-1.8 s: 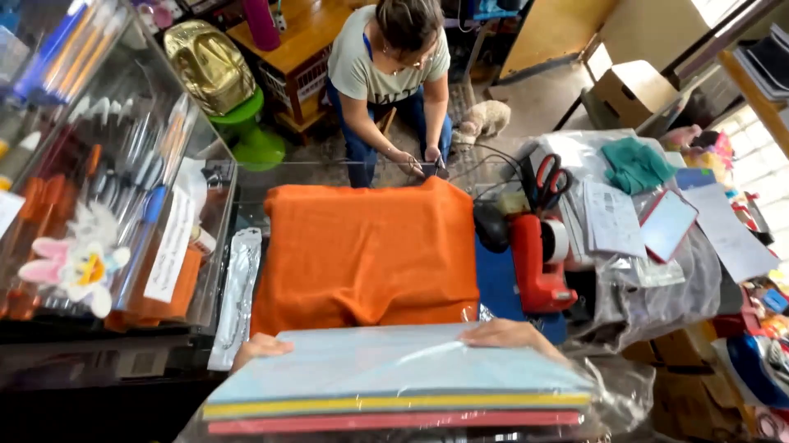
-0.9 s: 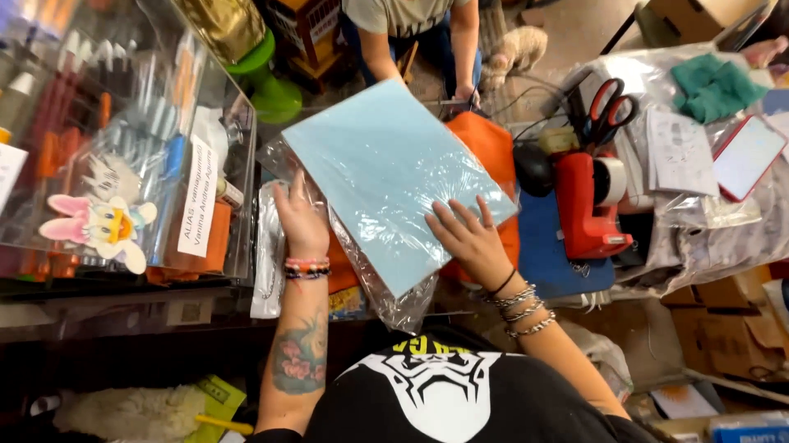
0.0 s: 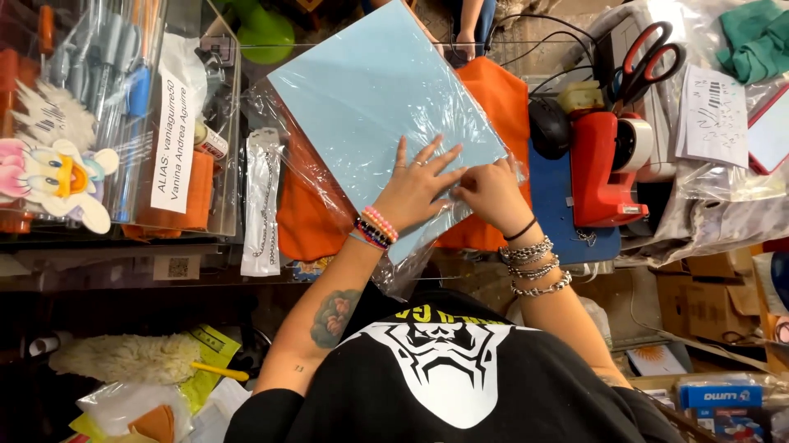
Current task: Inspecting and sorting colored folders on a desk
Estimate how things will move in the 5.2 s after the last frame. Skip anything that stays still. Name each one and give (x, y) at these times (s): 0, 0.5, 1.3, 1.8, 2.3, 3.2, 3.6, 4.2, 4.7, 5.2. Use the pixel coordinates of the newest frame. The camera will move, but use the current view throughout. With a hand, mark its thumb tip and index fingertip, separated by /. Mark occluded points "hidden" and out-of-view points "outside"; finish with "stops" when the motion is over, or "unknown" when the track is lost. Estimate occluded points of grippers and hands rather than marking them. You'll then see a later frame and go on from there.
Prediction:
clear plastic bag: (382, 143) (382, 142) (385, 137) (388, 148) (391, 152) (403, 153) stops
left hand: (451, 205)/(466, 168) (451, 196)/(468, 154) (453, 196)/(462, 143) (449, 193)/(469, 157) (450, 196)/(469, 158) (469, 205)/(472, 152) (472, 253)/(475, 213) (463, 270)/(473, 247) (480, 274)/(481, 257) (457, 259)/(464, 252)
right hand: (456, 194)/(463, 191) (456, 186)/(461, 192) (456, 190)/(456, 194) (454, 187)/(460, 191) (457, 190)/(459, 195) (493, 239)/(499, 233) (509, 246)/(510, 246) (533, 230)/(521, 224) (497, 245)/(477, 249) (539, 239)/(530, 226)

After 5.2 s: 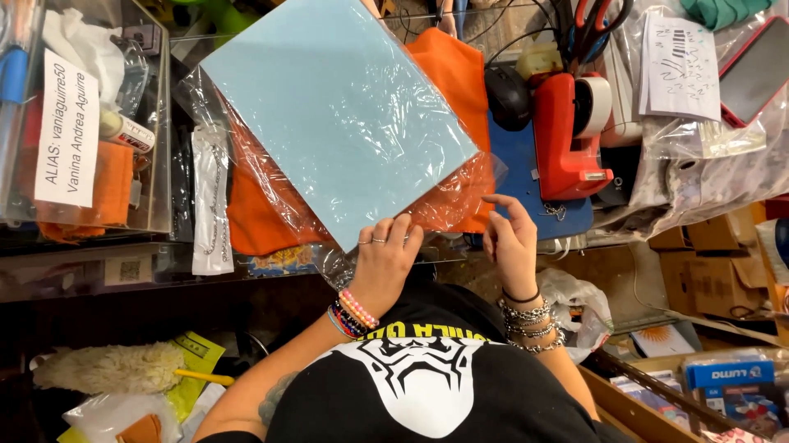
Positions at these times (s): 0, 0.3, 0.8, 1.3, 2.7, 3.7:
stack of colored folders: (339, 108) (339, 108) (339, 108) (339, 108) (340, 114) (375, 154)
clear plastic bag: (343, 129) (342, 131) (339, 131) (342, 125) (346, 132) (379, 175)
left hand: (410, 241)/(417, 233) (406, 241)/(404, 243) (419, 248)/(410, 248) (419, 258)/(410, 247) outside/(269, 21) (104, 70)/(176, 67)
right hand: (495, 213)/(485, 201) (491, 210)/(480, 198) (455, 231)/(434, 219) (417, 217)/(418, 202) (392, 201)/(404, 202) (553, 178)/(534, 163)

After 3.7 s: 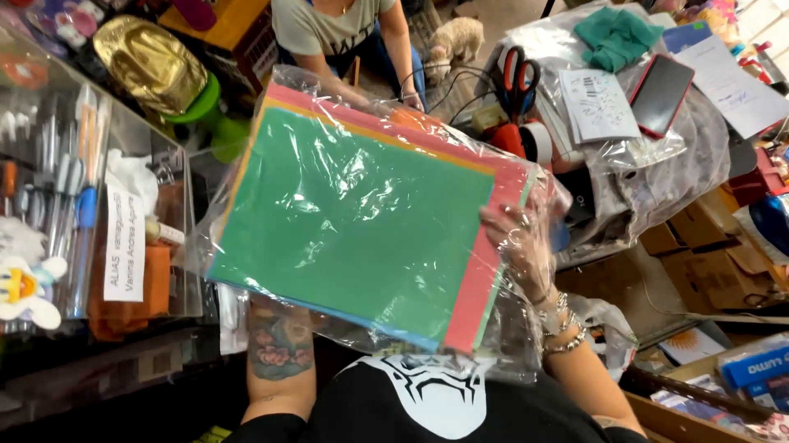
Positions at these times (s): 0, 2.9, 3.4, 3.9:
stack of colored folders: (372, 219) (400, 237) (437, 260) (437, 260)
clear plastic bag: (380, 234) hidden hidden (480, 202)
green folder: (355, 224) (393, 238) (426, 258) (426, 258)
right hand: (526, 210)/(505, 201) (473, 288)/(466, 270) (518, 305)/(503, 297) (522, 296)/(510, 296)

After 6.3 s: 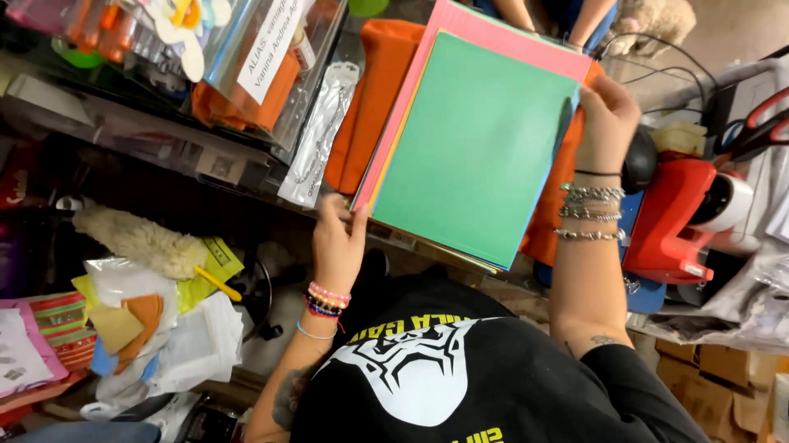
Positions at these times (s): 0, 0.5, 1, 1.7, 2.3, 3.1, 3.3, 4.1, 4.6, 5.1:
stack of colored folders: (469, 135) (475, 146) (478, 161) stops
green folder: (475, 148) (477, 156) (487, 168) (486, 167) (473, 170) (472, 167) (470, 168) (477, 175) stops
left hand: (364, 208)/(348, 204) (409, 239)/(396, 178) (416, 242)/(406, 186) (394, 221)/(399, 202) (373, 225)/(363, 212) (374, 229)/(363, 210) (371, 226)/(362, 217) (372, 219)/(373, 223) (383, 217)/(392, 207) (390, 224)/(408, 209)
right hand: (582, 90)/(587, 76) (535, 243)/(536, 221) (512, 275)/(531, 249) (542, 265)/(532, 238) (525, 252)/(537, 229) (495, 248)/(545, 210) (507, 248)/(537, 219) (552, 257)/(544, 249) (536, 257)/(531, 253) (545, 259)/(536, 258)

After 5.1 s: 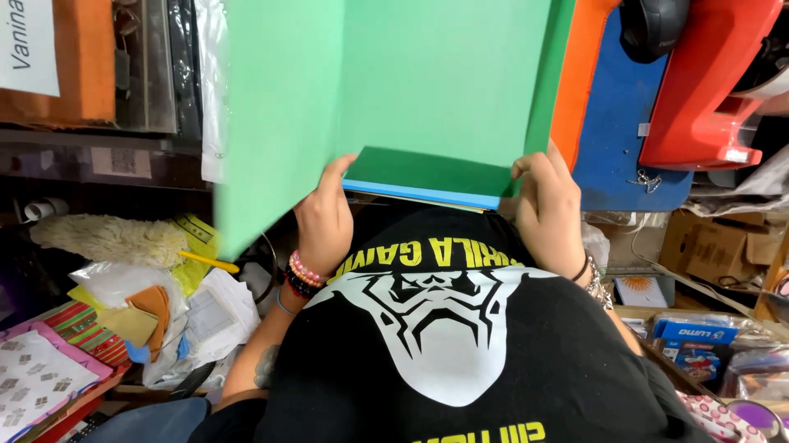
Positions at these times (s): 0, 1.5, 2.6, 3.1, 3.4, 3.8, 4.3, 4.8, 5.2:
green folder: (438, 86) (444, 92) (707, 173) (653, 142) (640, 127) (638, 137) (631, 136) (663, 144) (650, 135)
light blue folder: (419, 193) (419, 193) (419, 193) (419, 193) (419, 193) (418, 76) (424, 72) (348, 61) (347, 74)
left hand: (334, 186)/(351, 160) (376, 198)/(386, 190) (404, 196)/(387, 153) (497, 210)/(493, 140) (490, 206)/(500, 151) (480, 201)/(507, 189) (425, 163)/(468, 154) (175, 152)/(89, 135) (182, 159)/(137, 139)
right hand: (534, 180)/(523, 183) (524, 173)/(520, 166) (707, 286)/(759, 275) (701, 243)/(726, 238) (717, 227)/(724, 209) (708, 229)/(730, 199) (677, 230)/(720, 192) (710, 243)/(748, 203) (711, 234)/(759, 209)

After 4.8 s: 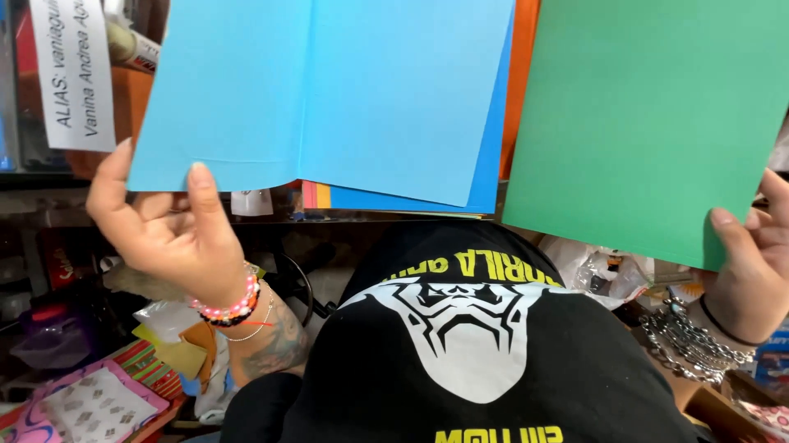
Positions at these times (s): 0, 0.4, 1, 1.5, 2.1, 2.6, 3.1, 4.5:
green folder: (647, 123) (639, 118) (637, 102) (633, 102) (635, 98) (391, 93) (300, 151) hidden
light blue folder: (333, 86) (334, 98) (328, 97) (406, 100) (399, 99) (490, 76) (398, 145) hidden
dark blue folder: (489, 154) (489, 154) (489, 154) (489, 154) (489, 154) (461, 118) (436, 88) (413, 121)
left hand: (187, 165)/(124, 155) (196, 173)/(163, 161) (161, 191)/(163, 185) (246, 152)/(234, 136) (291, 160)/(283, 167) (317, 180)/(309, 170) (240, 238)/(228, 220) (277, 150)/(255, 129)
right hand: (714, 213)/(747, 169) (722, 207)/(767, 175) (694, 230)/(727, 206) (720, 211)/(732, 218) (673, 224)/(741, 198) (501, 169)/(501, 145) (497, 160)/(516, 178) unknown

